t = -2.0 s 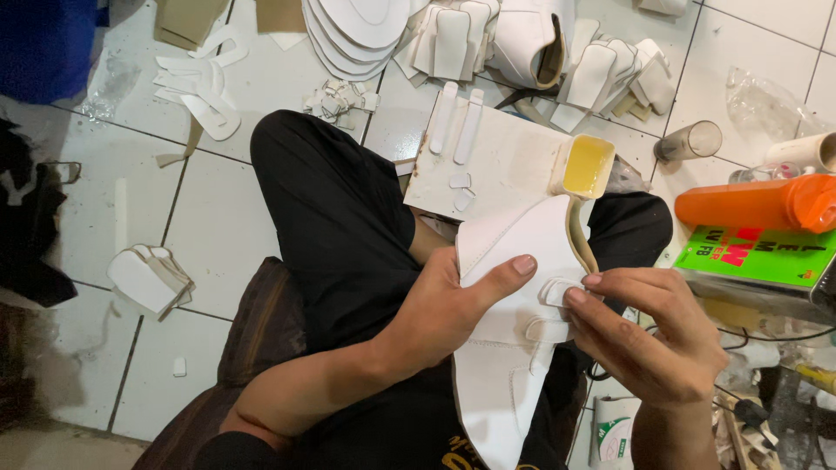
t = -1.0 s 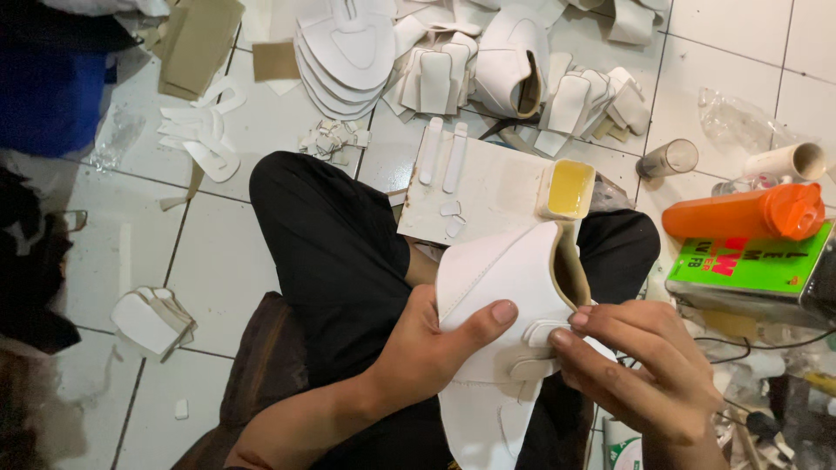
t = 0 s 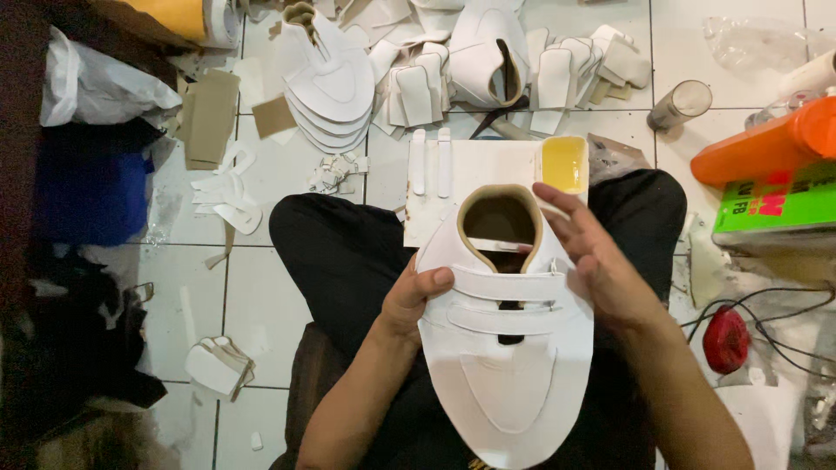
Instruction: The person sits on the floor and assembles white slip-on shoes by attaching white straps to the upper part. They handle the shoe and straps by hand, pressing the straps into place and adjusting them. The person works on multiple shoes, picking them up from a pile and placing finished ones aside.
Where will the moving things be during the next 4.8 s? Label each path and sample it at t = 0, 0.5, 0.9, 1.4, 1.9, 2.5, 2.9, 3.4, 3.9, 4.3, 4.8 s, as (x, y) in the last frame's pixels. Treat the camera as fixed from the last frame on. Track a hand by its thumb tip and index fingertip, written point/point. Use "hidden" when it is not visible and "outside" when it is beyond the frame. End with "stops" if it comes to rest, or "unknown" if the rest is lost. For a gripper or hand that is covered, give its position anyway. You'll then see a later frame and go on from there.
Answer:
white shoe upper with two straps: (503, 324) (501, 312) (506, 308) (499, 303) (491, 270) (490, 250) (454, 310) (467, 245) (490, 236) (512, 229) (513, 206)
left hand: (454, 283)/(482, 244) (452, 274)/(464, 236) (445, 252)/(484, 235) (452, 276)/(483, 239) (504, 288)/(500, 259) (507, 288)/(493, 254) (444, 227)/(466, 219) (437, 268)/(428, 214) (439, 239)/(464, 235) (468, 270)/(515, 234) (482, 241)/(518, 206)
right hand: (595, 273)/(538, 199) (557, 271)/(514, 221) (569, 273)/(537, 202) (566, 265)/(548, 202) (504, 288)/(528, 253) (507, 269)/(546, 273) (521, 287)/(531, 286) (623, 270)/(596, 245) (538, 255)/(520, 251) (582, 224)/(564, 213) (550, 307)/(574, 291)

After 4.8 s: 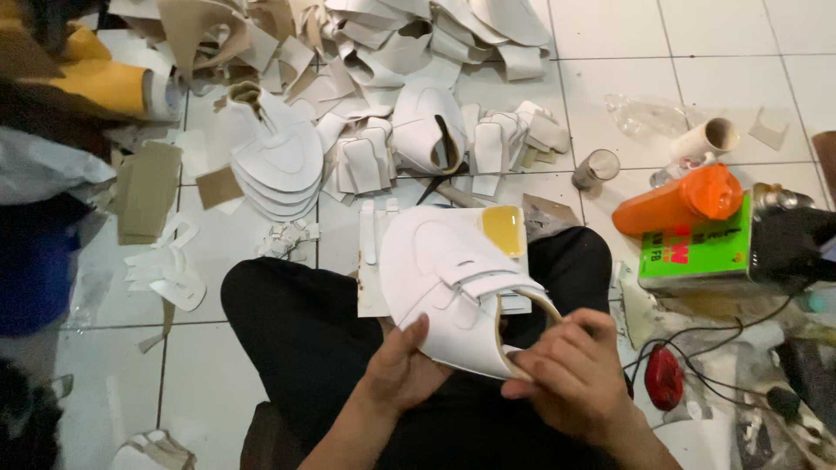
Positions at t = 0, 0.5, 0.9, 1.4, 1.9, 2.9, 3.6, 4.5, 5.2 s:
white shoe upper with two straps: (457, 290) (462, 315) (454, 330) (465, 364) (471, 319) (631, 101) (622, 83) (626, 111) (626, 111)
white shoe upper: (427, 127) (427, 127) (427, 127) (427, 127) (427, 127) (427, 127) (427, 127) (427, 127) (430, 95)
left hand: (430, 328)/(463, 285) (431, 369)/(438, 316) (413, 330)/(424, 305) (434, 349)/(432, 344) (408, 294)/(439, 306) (259, 297)/(265, 282) (237, 327)/(224, 335) (443, 175)/(456, 162) (397, 156)/(408, 149)
right hand: (497, 392)/(518, 372) (502, 361)/(483, 320) (500, 346)/(489, 340) (518, 350)/(518, 359) (567, 321)/(529, 246) (664, 115)/(676, 96) (617, 111)/(615, 99) (625, 348)/(624, 340) (592, 334)/(571, 319)

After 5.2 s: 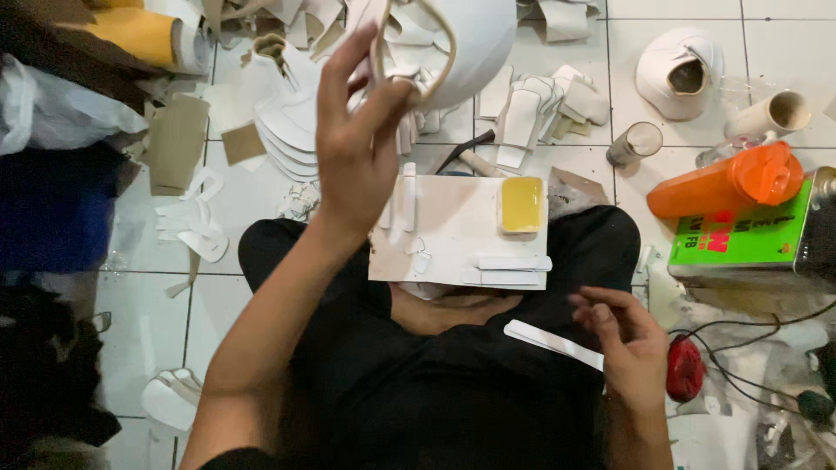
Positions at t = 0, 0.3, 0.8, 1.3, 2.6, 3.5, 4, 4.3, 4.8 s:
white shoe upper: (447, 46) (433, 254) (341, 325) (321, 314) (419, 396) (429, 355) (426, 355) (424, 357) (428, 341)
white shoe strap: (409, 197) (409, 197) (409, 197) (406, 198) (490, 327) (525, 312) (498, 348) (490, 355) (490, 369)
left hand: (403, 109)/(415, 102) (395, 385)/(410, 362) (260, 344)/(315, 314) (279, 353)/(303, 321) (337, 361)/(394, 316) (402, 311)/(422, 308) (415, 329)/(426, 302) (424, 349)/(430, 313) (418, 344)/(401, 301)
right hand: (604, 315)/(583, 298) (490, 299)/(469, 276) (409, 369)/(385, 340) (402, 200)/(425, 189) (448, 348)/(449, 314) (513, 318)/(501, 317) (508, 352)/(488, 345) (482, 382)/(493, 345) (481, 391)/(495, 361)

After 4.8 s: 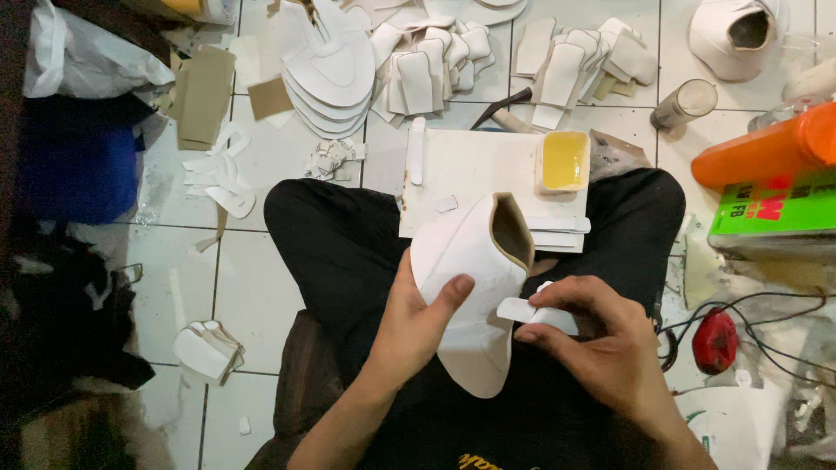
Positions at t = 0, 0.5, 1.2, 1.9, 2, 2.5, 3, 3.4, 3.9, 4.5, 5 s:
white shoe upper: (470, 287) (469, 274) (465, 262) (471, 287) (467, 283) (473, 286) (473, 290) (469, 291) (463, 292) stops
white shoe strap: (537, 315) (539, 313) (508, 319) (537, 301) (528, 300) (525, 298) (529, 307) (529, 307) (535, 307) (537, 309) (536, 299)
left hand: (465, 284)/(443, 246) (466, 296)/(477, 286) (478, 325)/(472, 317) (452, 286)/(467, 271) (454, 286)/(471, 272) (476, 309)/(484, 301) (488, 331)/(490, 291) (489, 328)/(488, 286) (483, 320)/(478, 296) (482, 329)/(476, 296) (478, 318)/(471, 292)
right hand: (524, 337)/(541, 308) (512, 338)/(540, 311) (502, 329)/(507, 316) (530, 314)/(533, 311) (521, 315)/(525, 308) (522, 316)/(528, 312) (515, 325)/(524, 318) (512, 326)/(521, 319) (512, 333)/(520, 319) (518, 332)/(522, 326) (511, 322)/(516, 313)

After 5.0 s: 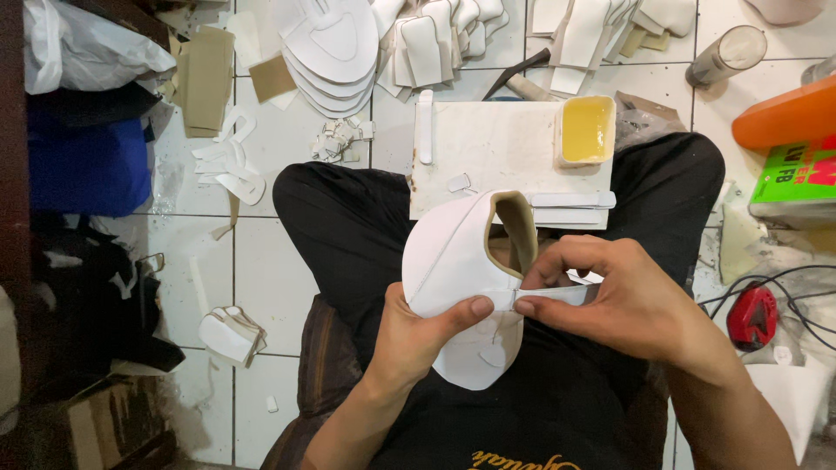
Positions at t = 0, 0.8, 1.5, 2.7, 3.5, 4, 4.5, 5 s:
white shoe upper: (466, 285) (466, 284) (463, 295) (419, 289) (480, 274) (477, 298) (468, 303) (469, 309)
white shoe strap: (549, 296) (542, 284) (534, 297) (463, 286) (504, 331) (498, 350) (497, 355) (493, 362)
left hand: (488, 311)/(481, 282) (481, 305)/(478, 273) (476, 319)/(483, 284) (349, 340)/(402, 314) (449, 321)/(471, 284) (470, 361)/(491, 330) (467, 330)/(485, 346) (468, 333)/(488, 348)
right hand: (524, 314)/(529, 305) (504, 309)/(522, 294) (483, 315)/(524, 315) (484, 266)/(479, 235) (514, 334)/(521, 328) (498, 380)/(505, 358) (507, 379)/(501, 362) (506, 389)/(501, 369)

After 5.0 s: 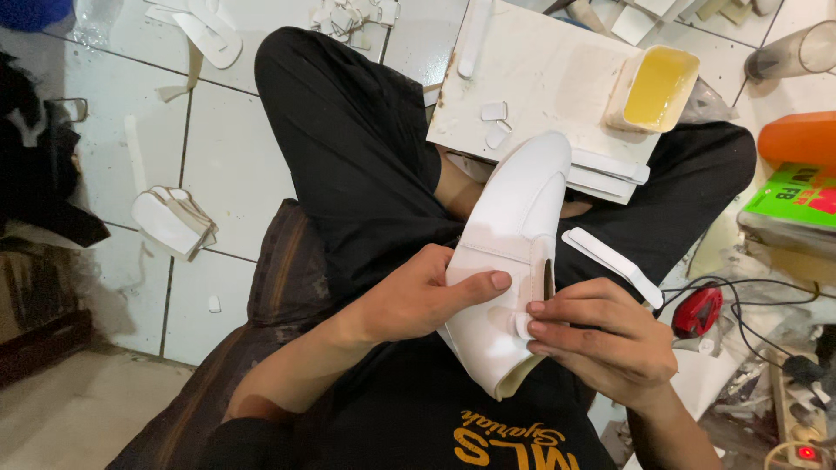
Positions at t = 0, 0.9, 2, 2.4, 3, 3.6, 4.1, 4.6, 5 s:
white shoe upper: (506, 261) (501, 248) (527, 198) (519, 214) (570, 311) (601, 327) (575, 309) (566, 246) (533, 248)
white shoe strap: (525, 325) (532, 311) (529, 260) (555, 292) (630, 324) (643, 288) (618, 298) (584, 275) (567, 298)
left hand: (504, 289)/(514, 306) (504, 308)/(517, 270) (462, 272)/(501, 220) (439, 326)/(494, 275) (513, 259)/(619, 309) (486, 225)/(609, 236) (514, 201)/(599, 219) (481, 262)/(557, 244) (416, 245)/(468, 231)
right hand: (533, 357)/(534, 335) (544, 350)/(520, 312) (613, 248)/(559, 217) (618, 215)/(555, 170) (543, 212)/(508, 181) (745, 298)/(697, 297) (741, 270)/(687, 264) (612, 300)/(626, 279) (609, 325)/(624, 308)

